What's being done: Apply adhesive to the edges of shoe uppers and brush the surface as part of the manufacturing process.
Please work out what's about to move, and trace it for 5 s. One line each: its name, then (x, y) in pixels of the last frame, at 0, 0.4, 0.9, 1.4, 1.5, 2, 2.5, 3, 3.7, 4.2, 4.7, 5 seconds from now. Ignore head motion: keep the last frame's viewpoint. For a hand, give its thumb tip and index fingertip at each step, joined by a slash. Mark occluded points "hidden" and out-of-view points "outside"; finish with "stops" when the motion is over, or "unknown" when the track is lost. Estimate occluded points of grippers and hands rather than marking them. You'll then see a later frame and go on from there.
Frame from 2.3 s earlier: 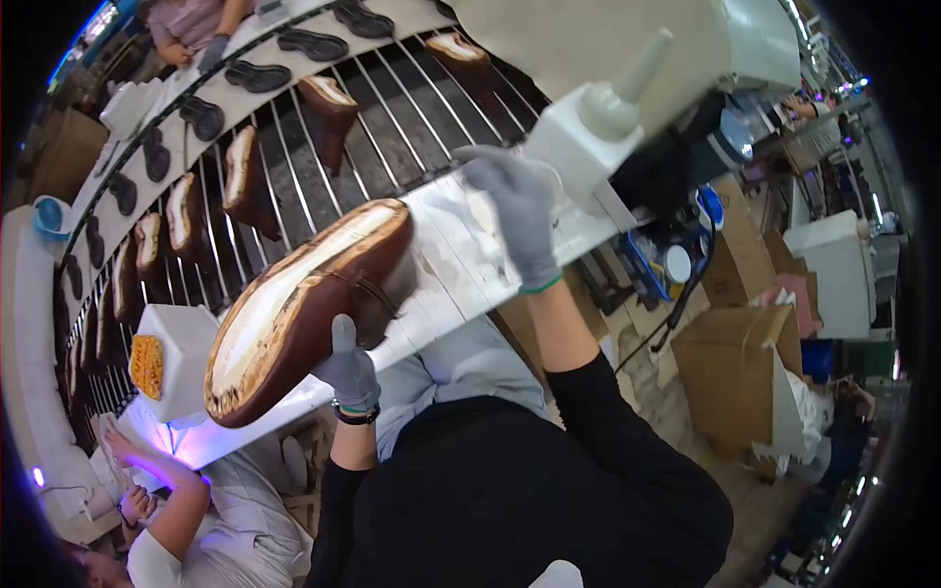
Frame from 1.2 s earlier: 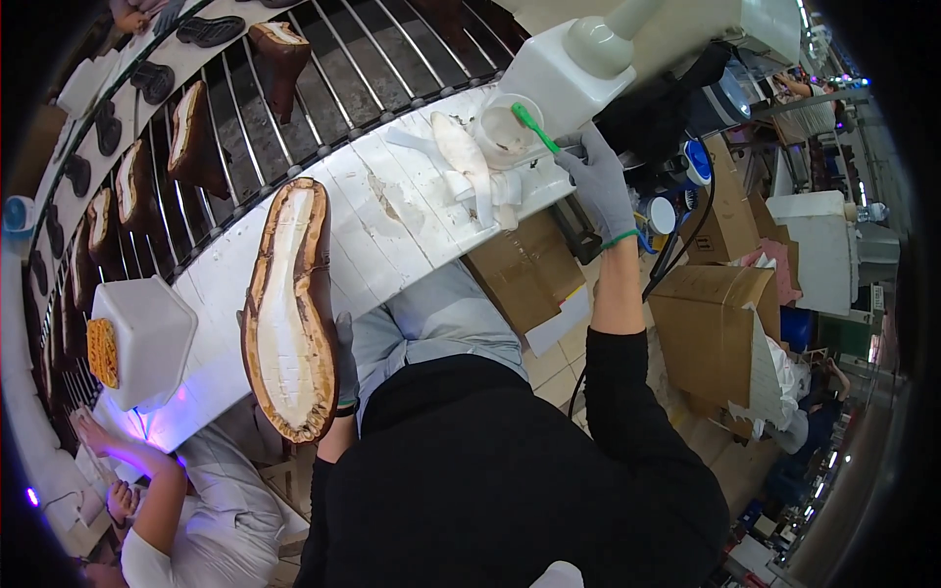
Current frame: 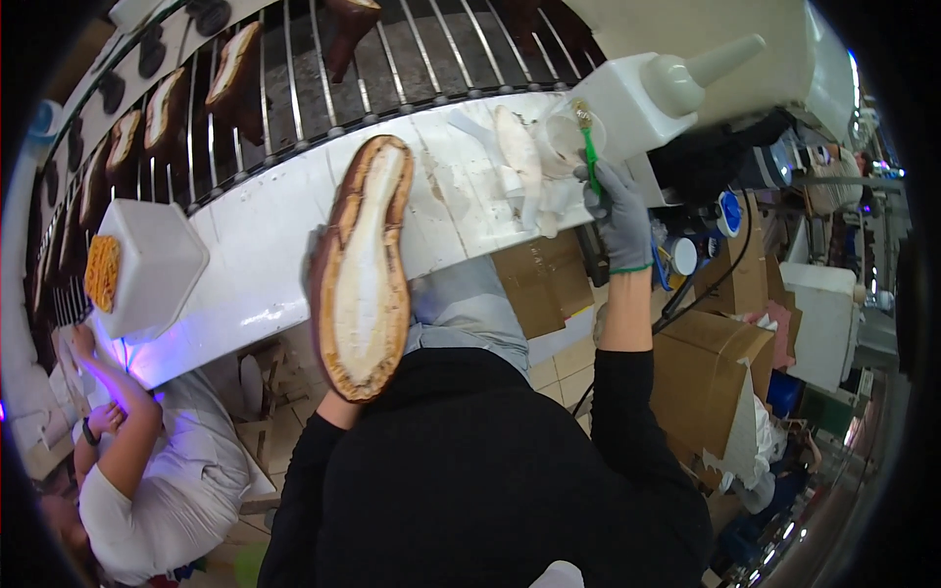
brown leather ankle boot: (360, 268) (390, 270) (398, 267) (402, 269) (400, 270) (401, 267) (401, 265) (399, 275) (386, 213) (395, 160) (397, 149) (386, 145)
green glue brush: (590, 154) (463, 259) (439, 210) (444, 190) (446, 240) (439, 213) (449, 231) (442, 216) (422, 209) (412, 89) (411, 53) (410, 112)
left hand: (395, 291)/(362, 246) (415, 267)/(360, 227) (425, 272)/(368, 253) (428, 271)/(373, 256) (427, 271)/(370, 256) (428, 267)/(367, 252) (424, 268)/(366, 229) (430, 273)/(376, 211) (401, 282)/(400, 169) (366, 222)/(412, 155) (356, 205)/(417, 136) (350, 189)/(409, 114)
right hand: (600, 164)/(582, 158) (496, 265)/(481, 245) (468, 229)/(466, 223) (479, 200)/(477, 196) (479, 237)/(473, 232) (474, 228)/(469, 222) (484, 267)/(480, 260) (486, 247)/(475, 226) (465, 216)/(449, 183) (478, 91)/(459, 60) (472, 56)/(466, 35) (472, 96)/(462, 75)

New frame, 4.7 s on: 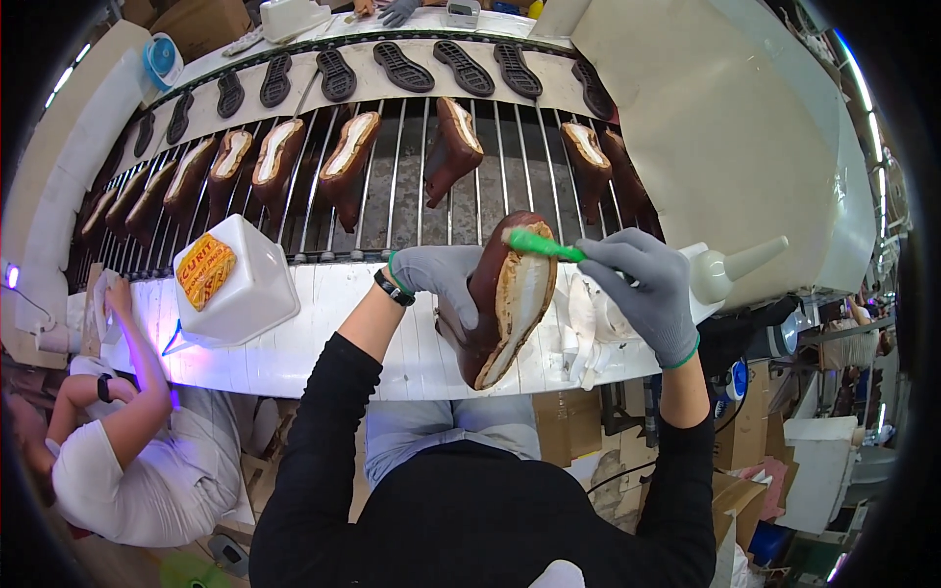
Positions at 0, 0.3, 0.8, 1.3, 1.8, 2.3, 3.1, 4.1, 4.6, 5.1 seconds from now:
brown leather ankle boot: (506, 301) (497, 294) (464, 273) (457, 285) (447, 330) (447, 360) (443, 386) (451, 415) (464, 408) (468, 413)
green glue brush: (551, 248) (536, 289) (515, 290) (504, 306) (633, 326) (630, 332) (621, 338) (624, 321) (640, 324) (500, 399)
left hand: (469, 335)/(519, 293) (466, 321)/(516, 272) (425, 296)/(471, 242) (424, 318)/(449, 257) (406, 307)/(450, 304) (404, 338)/(458, 341) (406, 361)/(449, 359) (422, 394)/(455, 388) (429, 390)/(460, 389) (436, 395)/(461, 403)
right hand: (588, 266)/(589, 249) (579, 291)/(576, 274) (547, 296)/(549, 285) (541, 312)/(540, 294) (633, 353)/(637, 340) (632, 356)/(639, 348) (621, 362)/(629, 352) (635, 334)/(640, 333) (642, 337)/(630, 323) (524, 408)/(515, 393)

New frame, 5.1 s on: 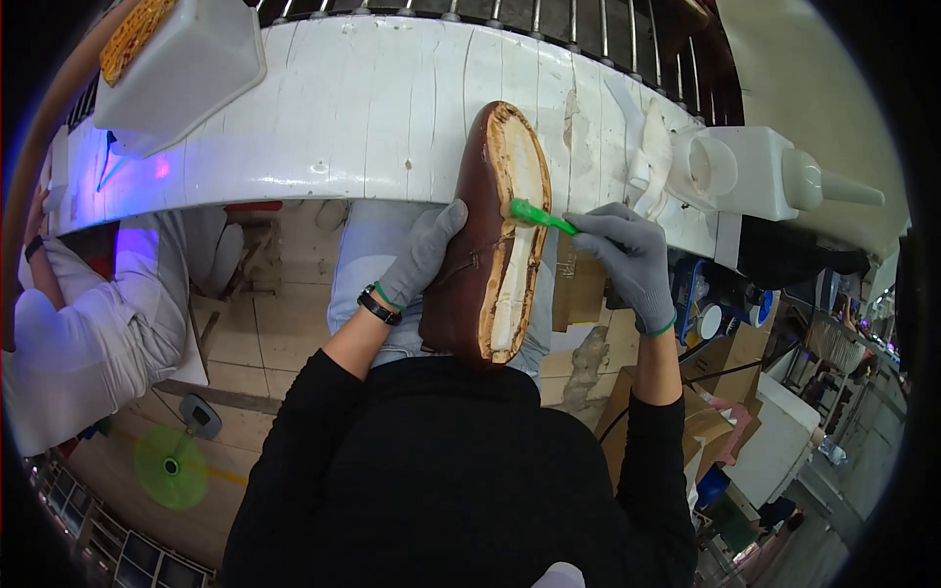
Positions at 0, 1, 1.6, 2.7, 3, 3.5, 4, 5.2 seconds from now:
brown leather ankle boot: (493, 235) (495, 239) (494, 238) (504, 227) (503, 219) (527, 233) (537, 271) (528, 215)
green glue brush: (550, 220) (549, 205) (551, 203) (568, 188) (580, 258) (624, 269) (620, 205) (642, 235)
left hand: (453, 200)/(481, 222) (460, 197)/(489, 220) (462, 192)/(492, 215) (474, 170)/(494, 192) (477, 151)/(504, 188) (555, 132)/(574, 163) (643, 287)/(647, 230) (578, 115)/(585, 146)
right hand: (582, 241)/(574, 217) (580, 215)/(576, 202) (580, 243)/(576, 229) (616, 229)/(608, 219) (629, 283)/(621, 265) (684, 295)/(673, 263) (685, 228)/(672, 194) (715, 258)/(706, 226)

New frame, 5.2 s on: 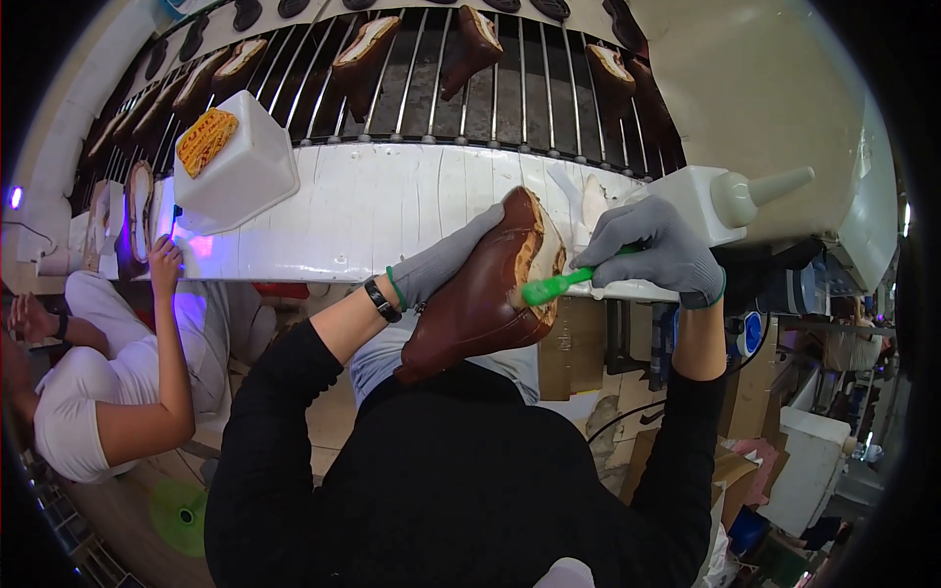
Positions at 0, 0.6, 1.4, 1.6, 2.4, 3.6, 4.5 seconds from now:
brown leather ankle boot: (488, 287) (489, 296) (477, 180) (454, 175) (538, 234) (535, 39) (535, 39)
green glue brush: (562, 284) (564, 282) (646, 249) (638, 259) (645, 267) stops
left hand: (501, 208)/(522, 228) (505, 231)/(521, 238) (431, 130)/(480, 136) (398, 137)/(444, 125) (467, 215)/(463, 203) (355, 218)/(360, 216) (388, 235)/(390, 233)
right hand: (595, 281)/(583, 261) (602, 281)/(590, 262) (650, 269)/(651, 271) (636, 277)/(645, 271) (549, 295)/(555, 257) (537, 119)/(545, 119) (631, 106)/(668, 103)

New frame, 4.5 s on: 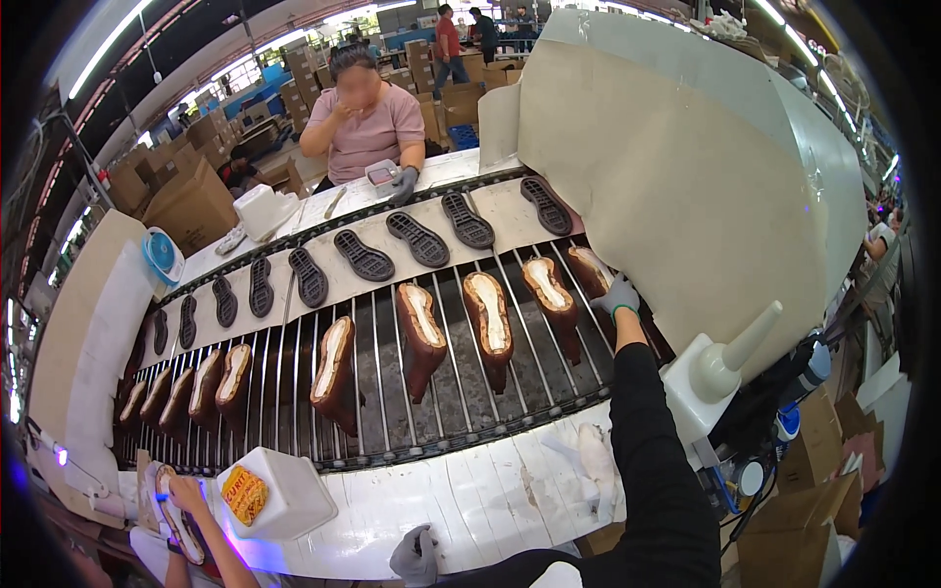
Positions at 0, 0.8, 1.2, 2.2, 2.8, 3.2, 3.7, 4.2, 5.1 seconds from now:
brown leather ankle boot: (595, 278) (610, 290) (508, 460) (409, 514) (424, 521) (431, 524) (428, 534) (406, 519) (422, 527)
left hand: (423, 532)/(424, 529) (435, 529)/(435, 524) (467, 532)/(427, 472) (444, 526)/(418, 516) (455, 537)/(424, 515) (453, 536)/(422, 515) (455, 496)/(425, 468) (439, 541)/(425, 523) (454, 545)/(424, 532)
right hand: (592, 301)/(623, 272) (602, 272)/(621, 238) (586, 441)/(596, 353) (469, 364)/(492, 289) (500, 463)/(497, 437) (495, 526)/(488, 517) (494, 528)/(488, 516) (604, 507)/(637, 490) (661, 475)/(666, 465)

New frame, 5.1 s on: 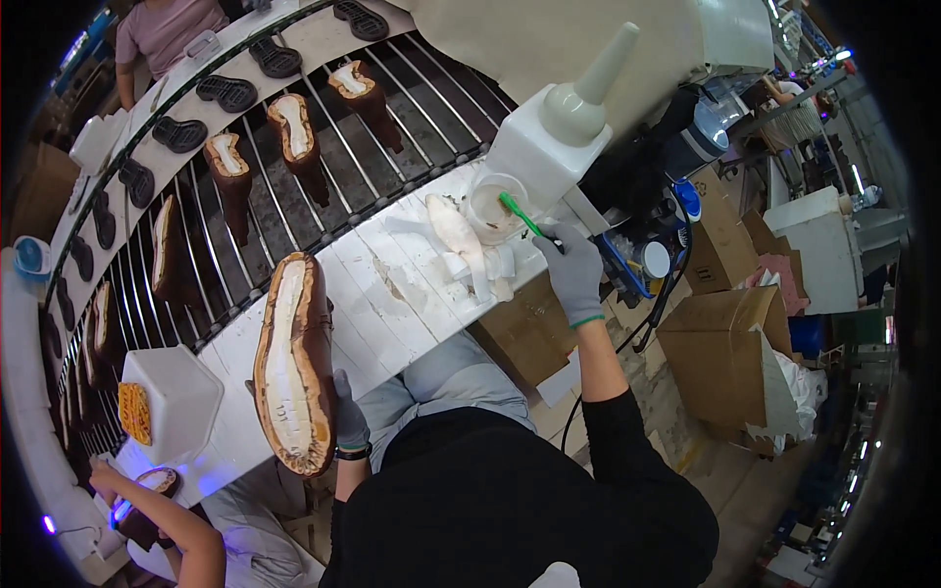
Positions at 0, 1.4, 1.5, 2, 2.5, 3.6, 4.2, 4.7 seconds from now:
green glue brush: (525, 219) (363, 306) (369, 352) (368, 301) (375, 290) (380, 298) (381, 367) (403, 404)
brown leather ankle boot: (294, 363) (347, 352) (354, 349) (372, 340) (386, 338) (359, 350) (358, 351) (366, 334)
left hand: (333, 373)/(301, 369) (390, 361)/(343, 328) (392, 362)/(343, 333) (395, 355)/(342, 333) (407, 351)/(350, 333) (393, 347)/(325, 351) (393, 349)/(314, 338) (398, 365)/(369, 321)
right hand: (538, 239)/(542, 229) (393, 311)/(378, 296) (396, 351)/(379, 335) (394, 309)/(388, 298) (397, 296)/(396, 289) (402, 295)/(402, 294) (405, 362)/(400, 351) (420, 380)/(416, 375)

